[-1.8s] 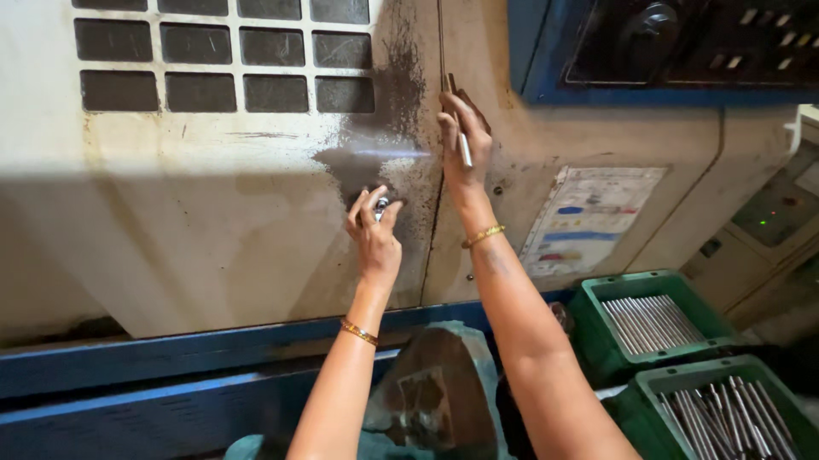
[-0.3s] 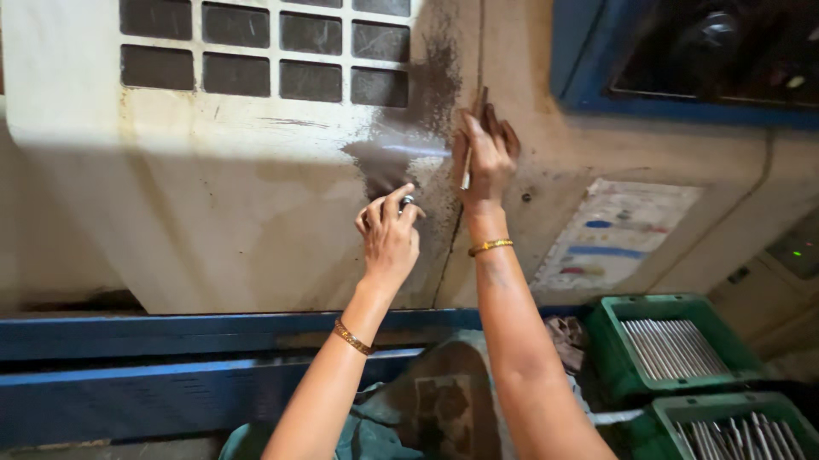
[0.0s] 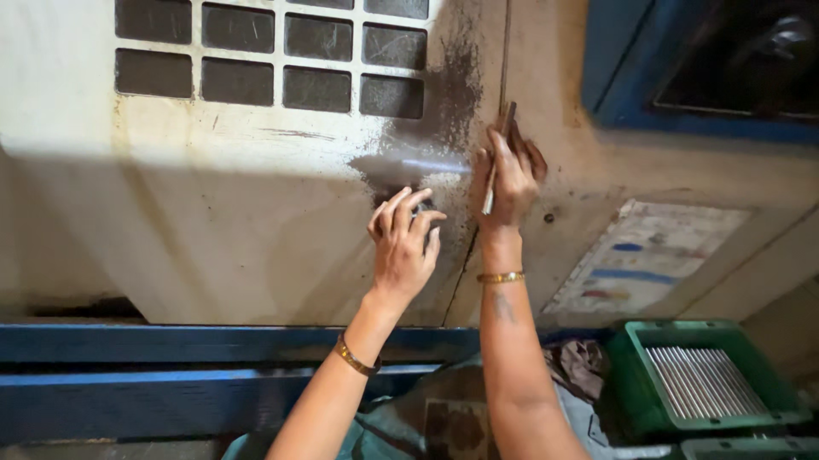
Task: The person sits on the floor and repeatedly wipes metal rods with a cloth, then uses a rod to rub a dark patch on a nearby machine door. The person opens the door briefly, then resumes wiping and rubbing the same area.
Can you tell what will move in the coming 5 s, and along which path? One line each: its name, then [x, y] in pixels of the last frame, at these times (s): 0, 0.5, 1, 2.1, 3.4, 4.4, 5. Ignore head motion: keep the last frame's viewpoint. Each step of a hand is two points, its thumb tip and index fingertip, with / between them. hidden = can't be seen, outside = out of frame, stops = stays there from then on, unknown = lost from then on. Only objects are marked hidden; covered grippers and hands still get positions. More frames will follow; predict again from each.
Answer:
plain steel rod: [499, 158] [508, 187] [509, 197] stops
left hand: [435, 230]/[439, 216] [422, 157]/[423, 112] [417, 175]/[409, 131] [418, 260]/[426, 222] [395, 174]/[386, 129] [388, 182]/[377, 139] [411, 247]/[419, 201]
right hand: [484, 148]/[493, 130] [493, 173]/[502, 155] [495, 185]/[503, 166] [498, 191]/[503, 171] [500, 192]/[509, 174] [498, 188]/[505, 171] [497, 192]/[502, 173]

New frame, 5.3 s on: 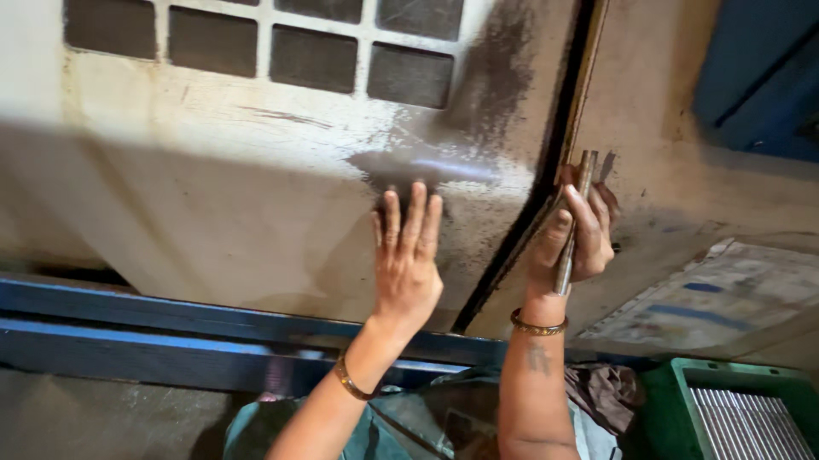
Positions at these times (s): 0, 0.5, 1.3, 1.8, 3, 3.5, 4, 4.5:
sliding machine door with windows: [253, 160] [198, 147] [129, 150] [104, 156] [142, 176] stops
plain steel rod: [576, 222] [597, 218] [684, 230] [473, 178] [449, 128] [428, 126] stops
machined steel rod: hidden hidden [442, 118] [442, 118] [461, 150] [457, 139] [475, 145] [474, 145]
left hand: [412, 244]/[435, 196] [365, 234]/[378, 188] [274, 220]/[286, 171] [260, 236]/[269, 187] [287, 254]/[302, 214] [288, 250]/[305, 212] [286, 262]/[302, 224] [287, 260]/[301, 219]
right hand: [563, 209]/[569, 185] [577, 202]/[582, 177] [672, 233]/[638, 181] [472, 137]/[452, 129] [470, 103]/[440, 121] [421, 130]/[449, 121] [412, 141]/[457, 130] [411, 138]/[455, 126]

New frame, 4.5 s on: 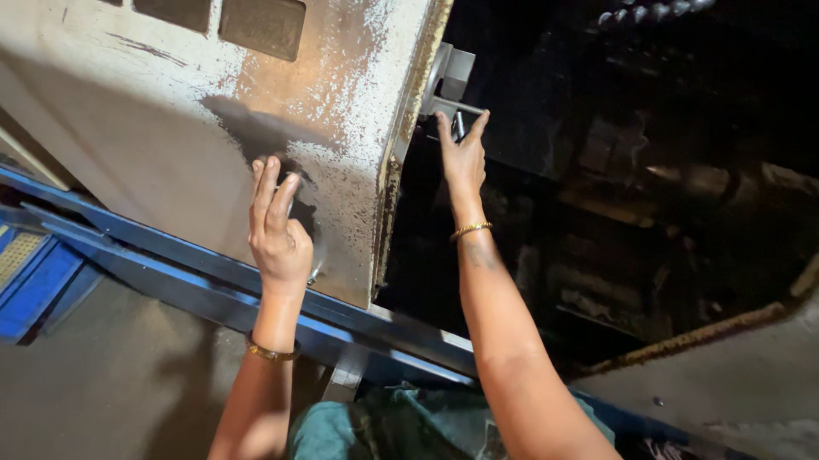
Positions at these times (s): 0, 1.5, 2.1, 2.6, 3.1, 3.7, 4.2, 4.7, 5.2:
sliding machine door with windows: [143, 109] [235, 68] [266, 83] [291, 97] [214, 109] stops
plain steel rod: [459, 107] [447, 71] hidden hidden hidden hidden hidden hidden hidden
machined steel rod: [459, 126] outside outside [444, 411] [294, 278] [235, 225] [276, 265] [292, 274] [268, 272]
left hand: [280, 214]/[292, 175] [332, 164]/[325, 116] [417, 199]/[416, 148] [446, 251]/[454, 220] [378, 327]/[394, 311] [309, 267]/[283, 229] [350, 282]/[316, 259] [347, 283]/[323, 275] [332, 279]/[328, 279]
right hand: [438, 115]/[492, 110] outside outside [588, 303]/[585, 266] [704, 441]/outside [343, 250]/[340, 231] [324, 269]/[319, 262] [328, 280]/[327, 271] [332, 285]/[326, 272]

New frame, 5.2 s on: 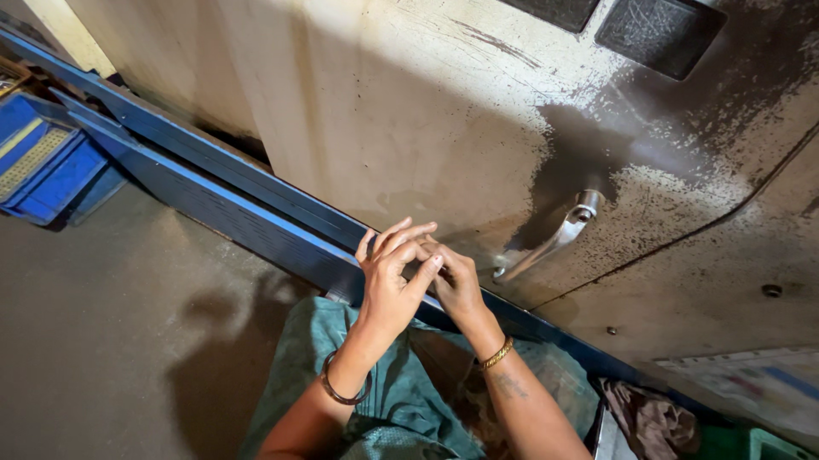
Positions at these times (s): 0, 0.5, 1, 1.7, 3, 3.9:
machined steel rod: [435, 261] [435, 264] [433, 263] [479, 301] outside [485, 357]
small metal gauge: hidden hidden hidden hidden [609, 456] [448, 330]
left hand: [439, 261]/[432, 260] [433, 259]/[426, 262] [431, 259]/[423, 262] [473, 308]/[480, 295] [601, 458]/outside [443, 310]/[457, 313]
right hand: [423, 263]/[420, 249] [420, 264]/[417, 251] [420, 266]/[414, 248] [470, 304]/[468, 274] outside [486, 370]/[481, 356]

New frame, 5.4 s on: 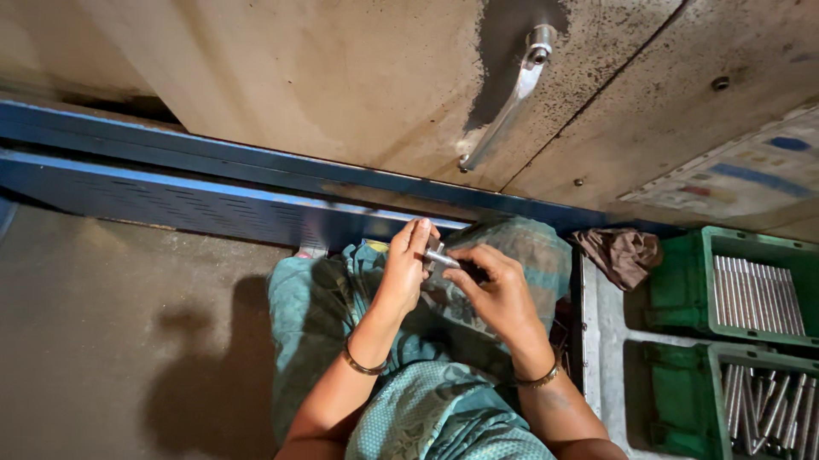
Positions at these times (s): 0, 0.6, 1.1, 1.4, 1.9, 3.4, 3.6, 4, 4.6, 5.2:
machined steel rod: [444, 259] [445, 263] [503, 258] [599, 276] [575, 333] [714, 307] hidden hidden hidden hidden
small metal gauge: [431, 250] [440, 251] [470, 257] [571, 275] [589, 319] hidden hidden hidden hidden hidden
pinkish-brown cloth rag: [618, 254] [618, 254] [618, 254] [618, 254] [618, 254] [618, 254] [618, 254] [590, 251] [626, 255] [618, 249]
left hand: [423, 222]/[436, 237] [429, 224]/[440, 242] [459, 227]/[466, 240] [571, 269]/[572, 264] [592, 324]/[598, 319] [621, 340]/[655, 335] [628, 318]/[659, 314] [626, 287]/[649, 286] [597, 255]/[618, 250] [548, 210]/[563, 204]
right hand: [447, 274]/[454, 255] [445, 275]/[453, 260] [494, 279]/[499, 267] [576, 288]/[591, 280] [572, 333]/[583, 333] [705, 299]/[706, 280] [702, 289]/[712, 270] [575, 264]/[596, 257] [595, 243]/[588, 254] [607, 240]/[598, 230]

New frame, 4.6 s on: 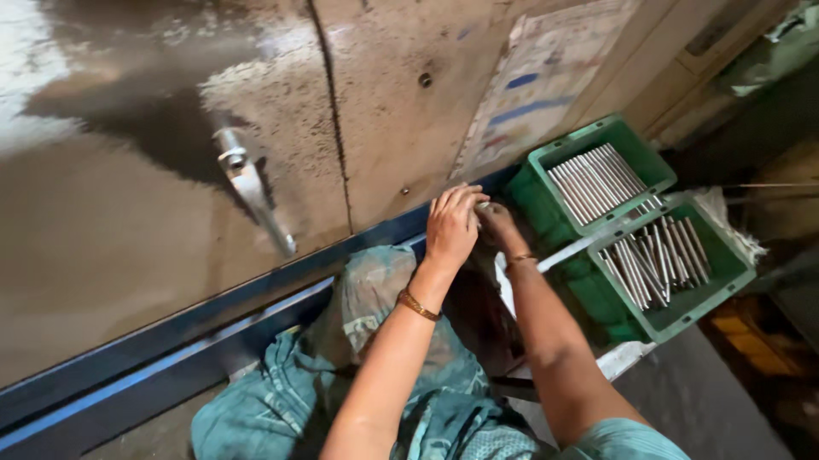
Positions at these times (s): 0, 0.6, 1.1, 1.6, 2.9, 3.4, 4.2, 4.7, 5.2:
pinkish-brown cloth rag: [481, 208] [453, 230] [430, 229] [455, 233] [575, 246] [580, 229] [430, 274] [149, 433] [158, 370]
plain steel rod: hidden hidden hidden hidden hidden [653, 271] [392, 194] [68, 397] [232, 258]
left hand: [471, 211]/[482, 198] [409, 200]/[417, 188] [429, 185]/[442, 181] [442, 187]/[452, 192] [531, 227]/[541, 241] [508, 208]/[534, 214] [371, 212]/[395, 199] [121, 367]/[91, 369] [157, 304]/[146, 294]
right hand: [470, 195]/[472, 206] [473, 191]/[462, 186] [444, 208]/[435, 170] [449, 214]/[427, 194] [610, 239]/[612, 237] [651, 275]/[659, 273] [447, 235]/[445, 230] [235, 379]/[210, 364] [294, 261]/[299, 279]

